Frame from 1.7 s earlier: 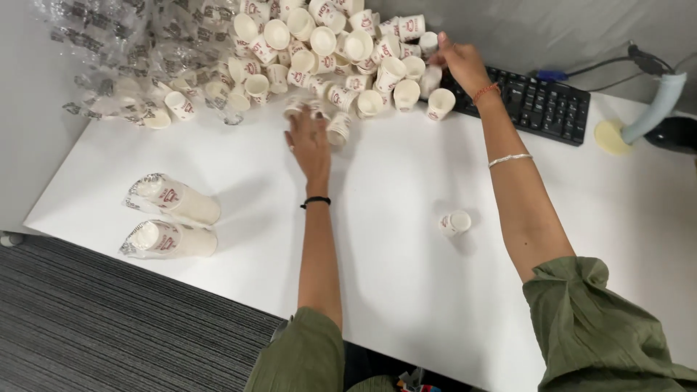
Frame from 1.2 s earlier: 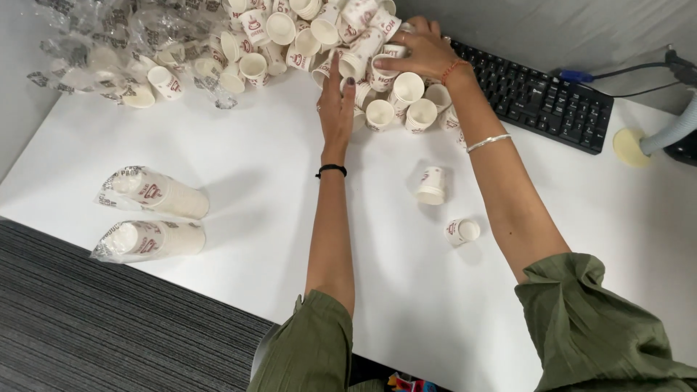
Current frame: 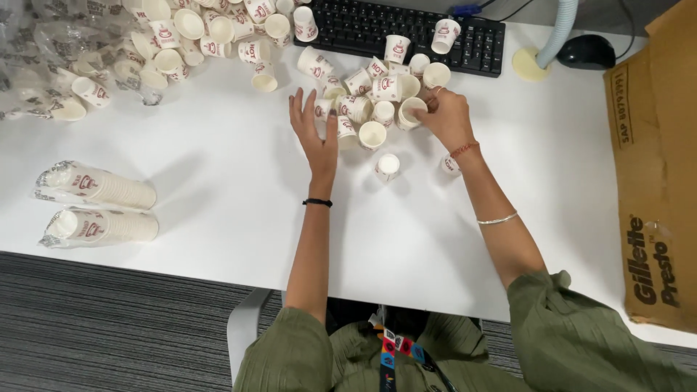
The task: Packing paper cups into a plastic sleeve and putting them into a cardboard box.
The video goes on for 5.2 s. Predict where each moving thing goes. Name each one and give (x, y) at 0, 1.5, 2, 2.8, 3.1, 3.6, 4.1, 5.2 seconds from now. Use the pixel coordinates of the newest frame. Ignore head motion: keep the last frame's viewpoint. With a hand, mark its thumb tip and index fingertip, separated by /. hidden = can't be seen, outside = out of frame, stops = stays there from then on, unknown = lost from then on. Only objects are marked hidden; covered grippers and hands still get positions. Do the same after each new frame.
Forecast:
nested pair of paper cups: (450, 164) (450, 164) (450, 164) (450, 164) (450, 164) (450, 164) (450, 164) (467, 149)
nested pair of paper cups: (412, 112) (418, 156) (438, 149) (443, 136) (439, 143) (405, 162) hidden hidden
white paper cup with red print: (372, 135) (372, 135) (372, 135) (372, 135) (378, 128) (369, 123) (408, 151) (391, 163)
white paper cup with red print: (322, 109) (344, 107) stops
left hand: (335, 115)/(319, 92) (409, 170)/(411, 131) (393, 184)/(405, 141) (392, 178)/(397, 151) (382, 152)/(380, 130) (372, 136)/(373, 127) (397, 160)/(398, 129) (397, 184)/(402, 155)
right hand: (416, 107)/(428, 101) (431, 157)/(432, 151) (441, 151)/(446, 139) (471, 141)/(453, 118) (459, 147)/(448, 114) (403, 177)/(418, 167) (415, 170)/(440, 142) (460, 140)/(484, 128)

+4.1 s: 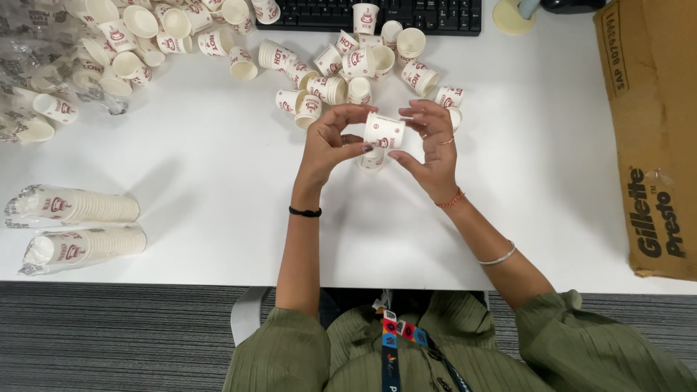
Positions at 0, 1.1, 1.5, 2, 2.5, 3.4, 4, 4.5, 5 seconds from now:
nested pair of paper cups: (452, 118) (443, 123) (427, 111) (415, 114) hidden hidden hidden hidden hidden
white paper cup with red print: (383, 131) (368, 145) hidden hidden hidden hidden hidden hidden hidden
white paper cup with red print: (449, 96) (449, 96) (449, 96) (449, 96) (449, 96) (404, 116) (371, 145) hidden hidden
nested pair of paper cups: (309, 110) (309, 110) (309, 110) (309, 110) (309, 110) (311, 109) (323, 89) (396, 133) (432, 112)
left hand: (369, 144)/(365, 110) (374, 168)/(375, 137) (383, 162)/(377, 107) (366, 143)/(362, 105) (378, 149)/(377, 112) (328, 115)/(301, 96) (326, 106)/(298, 89) (380, 156)/(376, 120) (371, 161)/(373, 128)
right hand: (388, 153)/(410, 120) (436, 112)/(460, 95) (427, 120)/(446, 98) (419, 128)/(429, 110) (406, 133)/(398, 121) (404, 131)/(418, 98) (390, 146)/(394, 111) (400, 151)/(424, 124) (430, 126)/(448, 113)

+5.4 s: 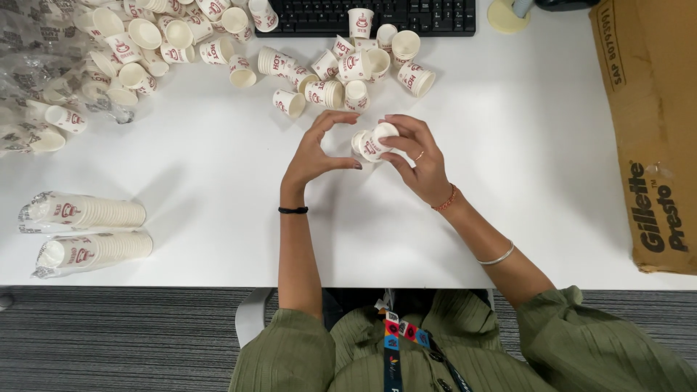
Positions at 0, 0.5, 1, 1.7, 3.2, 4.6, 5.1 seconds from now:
nested pair of paper cups: (379, 140) (364, 146) hidden hidden hidden hidden hidden
short stack of paper cups: (325, 94) (325, 93) (323, 112) (319, 129) (330, 139) (353, 158) (339, 141)
left hand: (361, 166)/(358, 122) (318, 131)/(333, 99) (315, 119)/(312, 109) (315, 123)/(308, 118) (324, 126)/(317, 123) (343, 144)/(339, 141) (336, 134)/(335, 122)
right hand: (383, 153)/(385, 139) (373, 158)/(361, 134) (392, 139)/(390, 127) (391, 150)/(402, 133) (381, 154)/(366, 136) (371, 178)/(391, 148) (381, 157)/(401, 142)

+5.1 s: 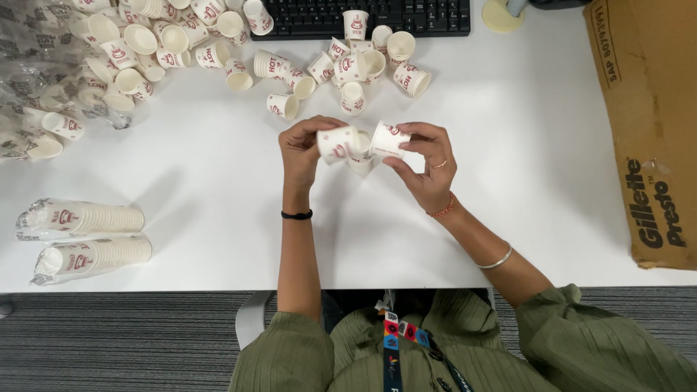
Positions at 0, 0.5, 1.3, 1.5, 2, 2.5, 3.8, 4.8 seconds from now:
growing stack of paper cups: (360, 155) (360, 155) (360, 150) (363, 146) (345, 154) stops
short stack of paper cups: (339, 145) (345, 114) (364, 135) (371, 139) hidden hidden hidden hidden
white paper cup with red print: (282, 106) (282, 106) (282, 106) (282, 106) (274, 111) (282, 123) hidden hidden
short stack of paper cups: (411, 78) (411, 78) (411, 78) (411, 78) (411, 78) (411, 78) (367, 105) (321, 121)
left hand: (336, 138)/(334, 127) (313, 136)/(322, 103) (364, 154)/(368, 135) (375, 158)/(377, 122) (294, 121)/(275, 98) (299, 123)/(290, 119) (351, 157)/(333, 102) (317, 143)/(307, 109)
right hand: (381, 161)/(400, 146) (366, 158)/(363, 146) (398, 129)/(404, 114) (391, 106)/(391, 84) (361, 86)/(352, 49) (355, 155)/(354, 138) (365, 134)/(368, 89) (359, 138)/(369, 76)

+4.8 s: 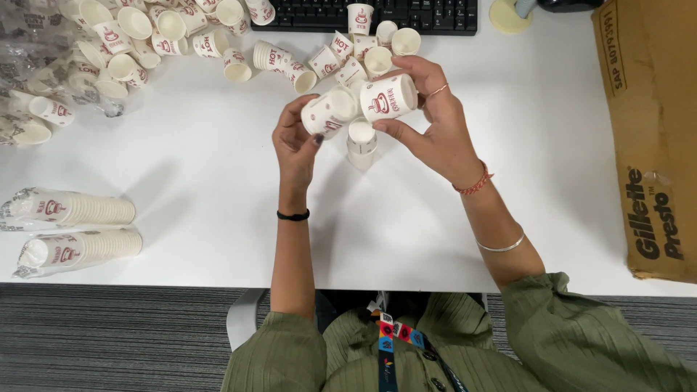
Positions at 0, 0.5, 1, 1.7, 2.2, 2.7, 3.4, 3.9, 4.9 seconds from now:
growing stack of paper cups: (362, 145) (362, 145) (362, 145) (359, 138) (359, 139) (359, 139) (359, 139) (360, 148) (367, 128)
short stack of paper cups: (330, 111) (328, 112) (317, 110) (356, 123) (360, 130) hidden hidden hidden hidden
white paper cup with red print: (378, 60) (378, 60) (378, 60) (378, 60) (378, 60) (384, 76) (409, 43) (366, 116) (370, 121)
left hand: (325, 133)/(316, 98) (322, 133)/(310, 98) (328, 132)/(308, 93) (367, 146)/(348, 105) (373, 165)/(356, 102) (313, 124)/(330, 92) (309, 118)/(324, 99) (356, 149)/(350, 104) (370, 152)/(368, 111)
right hand: (373, 130)/(386, 65) (356, 150)/(362, 89) (401, 130)/(418, 103) (384, 101)/(374, 88) (390, 96)/(382, 72) (397, 84)/(397, 81) (415, 64)/(418, 27) (373, 137)/(371, 99) (573, 15)/outside

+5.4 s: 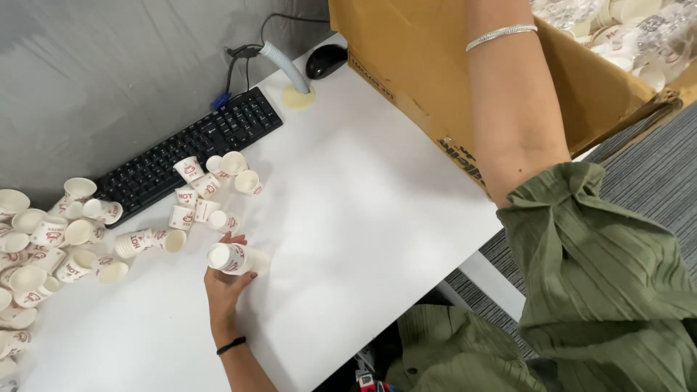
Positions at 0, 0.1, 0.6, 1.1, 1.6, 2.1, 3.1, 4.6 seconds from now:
growing stack of paper cups: (236, 259) (237, 260) (238, 255) (207, 289) (207, 289) (207, 289) (207, 289) (203, 283)
clear printed plastic sleeve: hidden hidden hidden (325, 138) (301, 160) (315, 216) (192, 242) (213, 289)
left hand: (259, 272)/(231, 235) (260, 274)/(231, 235) (259, 270)/(233, 233) (220, 273)/(214, 263) (243, 263)/(193, 240) (242, 271)/(178, 235) (215, 277)/(219, 273) (201, 303)/(195, 303)

